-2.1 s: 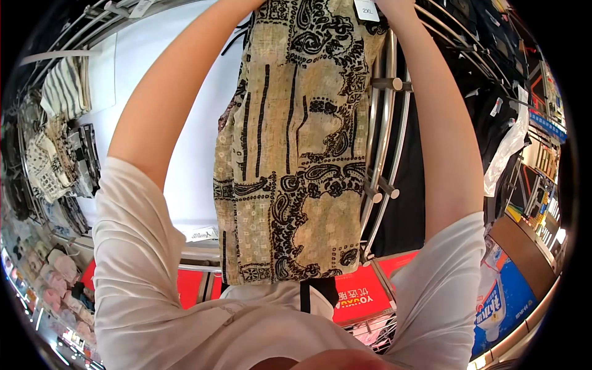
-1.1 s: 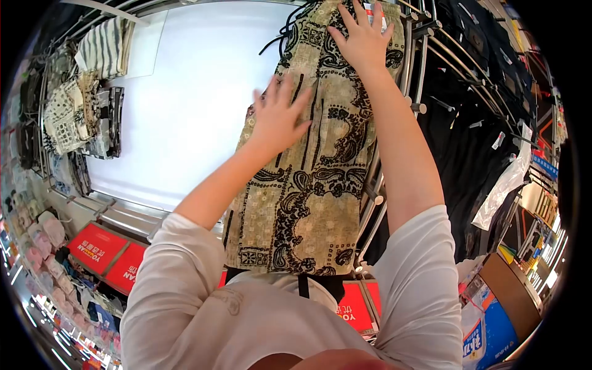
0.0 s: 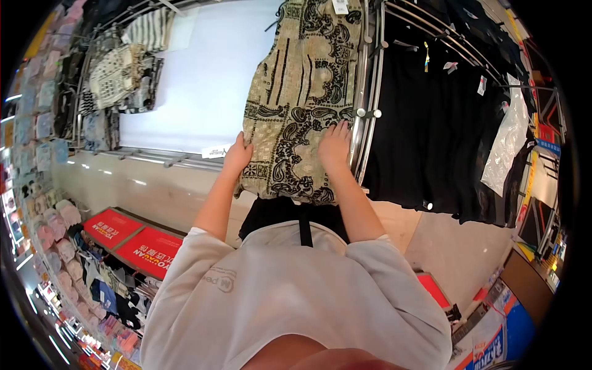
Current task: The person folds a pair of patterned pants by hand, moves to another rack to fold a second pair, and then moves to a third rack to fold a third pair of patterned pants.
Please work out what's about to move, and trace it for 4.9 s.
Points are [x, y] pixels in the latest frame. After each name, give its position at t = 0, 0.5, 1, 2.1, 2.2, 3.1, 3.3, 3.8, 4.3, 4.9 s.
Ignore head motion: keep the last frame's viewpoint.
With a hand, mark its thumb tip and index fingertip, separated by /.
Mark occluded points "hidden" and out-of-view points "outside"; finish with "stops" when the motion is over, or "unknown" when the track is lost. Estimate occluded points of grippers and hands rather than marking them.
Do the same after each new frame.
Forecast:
beige and black paisley pants: [301, 100] [288, 106] stops
beige and black paisley pants: hidden hidden [114, 280] [114, 280] [114, 280] [111, 284] [110, 289] [96, 306] [109, 274] [108, 273]
left hand: [253, 144]/[240, 129] [249, 237]/[246, 219] [187, 271]/[181, 260] [111, 281]/[111, 281] [110, 285]/[110, 285] [116, 295]/[117, 294] [111, 304]/[112, 304] [97, 313]/[95, 314] [112, 276]/[111, 277] [112, 285]/[113, 289]
right hand: [323, 137]/[332, 121] [283, 195]/[286, 182] [176, 269]/[174, 263] [102, 247]/[102, 247] [98, 254]/[99, 253] [111, 282]/[109, 288] [101, 282]/[102, 284] [81, 292]/[83, 298] [98, 267]/[100, 269] [101, 275]/[102, 278]

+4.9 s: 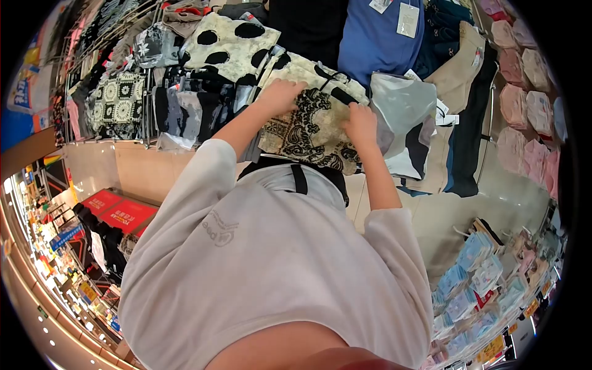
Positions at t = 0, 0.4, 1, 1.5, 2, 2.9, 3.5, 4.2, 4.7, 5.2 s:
beige and black paisley pants: [310, 129] [307, 150] [314, 152] [318, 146] [281, 177] [183, 313] [134, 276] [114, 272] [110, 261] [104, 262]
left hand: [296, 105]/[304, 84] [264, 180]/[271, 176] [302, 140]/[305, 121] [310, 140]/[317, 129] [251, 210]/[245, 202] [191, 324]/[180, 325] [140, 290]/[138, 291] [116, 283]/[117, 282] [105, 269]/[109, 268] [99, 267]/[101, 266]
right hand: [347, 119]/[351, 106] [338, 193]/[331, 186] [325, 188]/[322, 185] [327, 189]/[324, 179] [284, 208]/[271, 183] [178, 315]/[173, 313] [125, 271]/[124, 267] [108, 268]/[111, 269] [108, 262]/[111, 261] [98, 264]/[105, 264]

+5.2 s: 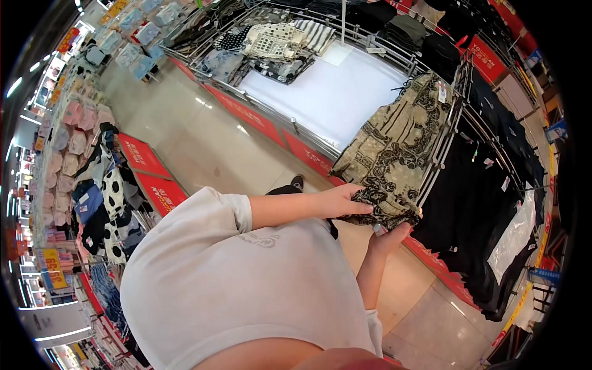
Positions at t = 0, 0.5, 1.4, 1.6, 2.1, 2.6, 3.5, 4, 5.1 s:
beige and black paisley pants: [381, 209] [388, 217] [430, 138] [436, 111] [400, 146] [400, 150] [402, 144] [402, 144] [407, 132]
left hand: [371, 208]/[377, 206] [382, 212]/[398, 186] [469, 76]/[468, 50] [473, 34]/[474, 20] [431, 82]/[432, 75] [436, 82]/[435, 70] [335, 159]/[337, 143] [317, 183]/[317, 165] [376, 155]/[357, 149]
right hand: [408, 221]/[407, 204] [409, 237]/[420, 226] [502, 99]/[498, 92] [496, 46]/[492, 44] [450, 94]/[450, 93] [450, 86]/[456, 88] [375, 150]/[375, 140] [346, 137]/[351, 137] [380, 117]/[383, 111]

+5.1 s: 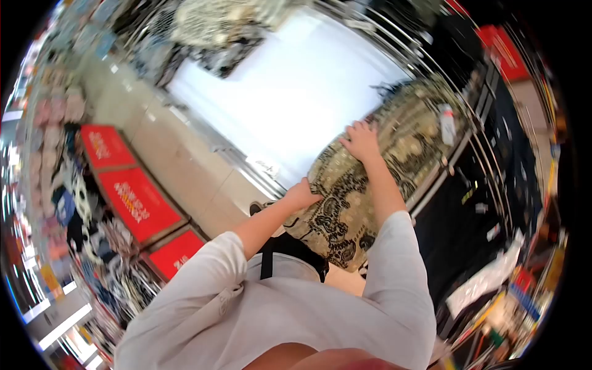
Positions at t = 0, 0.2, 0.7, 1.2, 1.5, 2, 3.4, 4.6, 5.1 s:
beige and black paisley pants: [375, 171] [353, 182] [290, 221] hidden hidden hidden hidden hidden hidden
left hand: [323, 196]/[303, 178] [307, 198]/[291, 199] [225, 255]/[227, 241] [148, 292]/[145, 290] [137, 316]/[130, 319] [151, 308]/[142, 311] [153, 307]/[143, 312] [152, 323]/[147, 323] [191, 330]/[183, 336]
right hand: [343, 137]/[350, 126] [337, 137]/[341, 124] [224, 206]/[228, 193] [155, 286]/[151, 280] [162, 279]/[160, 273] [165, 237]/[165, 226] [211, 213]/[215, 204] [217, 219]/[219, 211] unknown

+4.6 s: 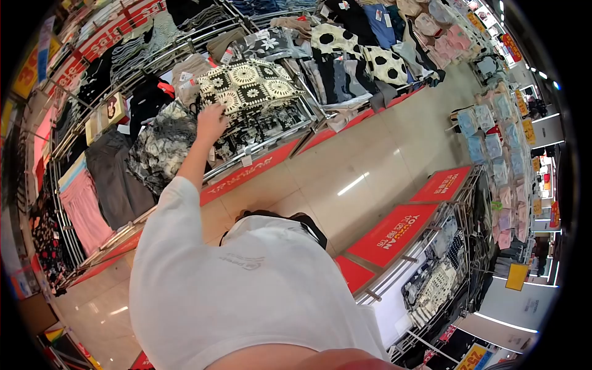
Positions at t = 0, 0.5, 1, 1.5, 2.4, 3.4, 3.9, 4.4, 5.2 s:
left hand: [223, 116]/[224, 102] [188, 165]/[179, 144] [161, 153]/[160, 146] [166, 149]/[157, 143] [186, 137]/[186, 133] [242, 119]/[237, 97] [237, 117]/[237, 98] [231, 104]/[235, 97] [247, 105]/[240, 92]

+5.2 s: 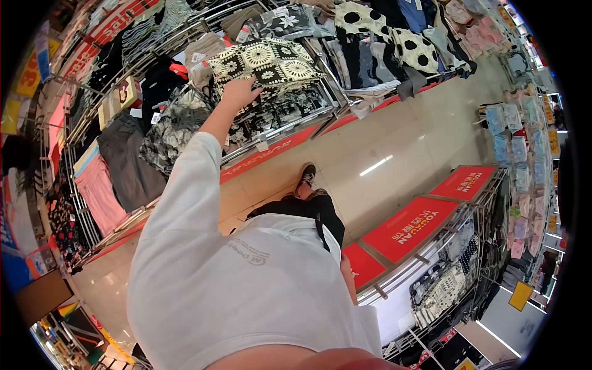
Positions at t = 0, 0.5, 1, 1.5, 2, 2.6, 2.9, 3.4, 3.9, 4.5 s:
left hand: [261, 89]/[254, 75] [254, 84]/[253, 77] [258, 81]/[252, 79] [256, 78]/[253, 74] [268, 90]/[258, 84] [271, 94]/[269, 81] [369, 178]/[373, 167] [430, 261]/[434, 258] [440, 270]/[441, 270] [453, 267]/[452, 269]
right hand: [338, 253]/[335, 251] [337, 259]/[336, 258] [327, 276]/[326, 274] [335, 276]/[336, 272] [337, 282]/[337, 281] [360, 277]/[359, 275] [399, 271]/[399, 268] [424, 304]/[422, 304] [436, 299]/[426, 303] [444, 297]/[436, 302]

